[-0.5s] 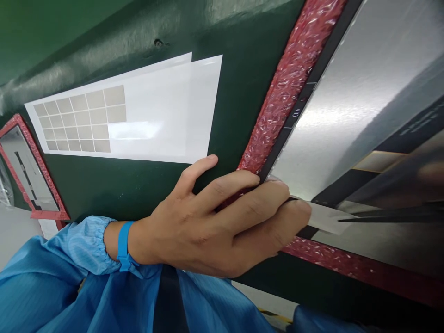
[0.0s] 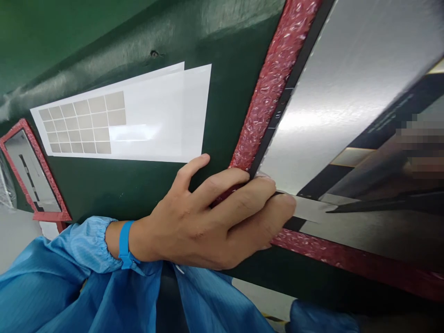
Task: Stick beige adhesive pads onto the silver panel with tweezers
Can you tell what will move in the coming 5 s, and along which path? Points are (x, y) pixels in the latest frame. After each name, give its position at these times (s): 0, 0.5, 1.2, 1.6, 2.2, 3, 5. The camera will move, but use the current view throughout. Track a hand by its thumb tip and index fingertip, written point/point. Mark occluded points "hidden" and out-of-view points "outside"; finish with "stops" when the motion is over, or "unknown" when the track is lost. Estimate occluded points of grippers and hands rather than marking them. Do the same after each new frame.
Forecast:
silver panel on pink bubble wrap: (361, 120) outside (396, 97) (407, 124) (429, 120) (296, 48) (36, 149)
left hand: (270, 236)/(279, 205) (288, 263)/(320, 208) (262, 252)/(272, 204) (280, 288)/(295, 221) (280, 285)/(262, 207) (279, 91)/(192, 65) (17, 192)/(18, 190)

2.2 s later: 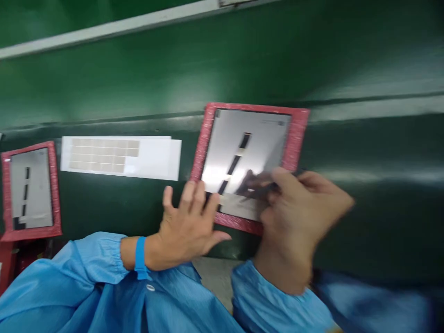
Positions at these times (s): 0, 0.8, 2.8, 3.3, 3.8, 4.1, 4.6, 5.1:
silver panel on pink bubble wrap: (246, 165) (217, 140) (86, 159) (69, 187) (57, 192) stops
black tweezers: (267, 189) (241, 155) hidden hidden (205, 148) (160, 128) (170, 126) (170, 126)
left hand: (227, 232)/(215, 194) (214, 151)/(185, 136) (49, 191)/(45, 189) (49, 198)/(53, 200) (107, 172)/(104, 164) (153, 159)/(144, 149) (155, 161)/(147, 144) (156, 161)/(147, 144)
right hand: (269, 170)/(279, 187) (261, 136)/(265, 151) unknown

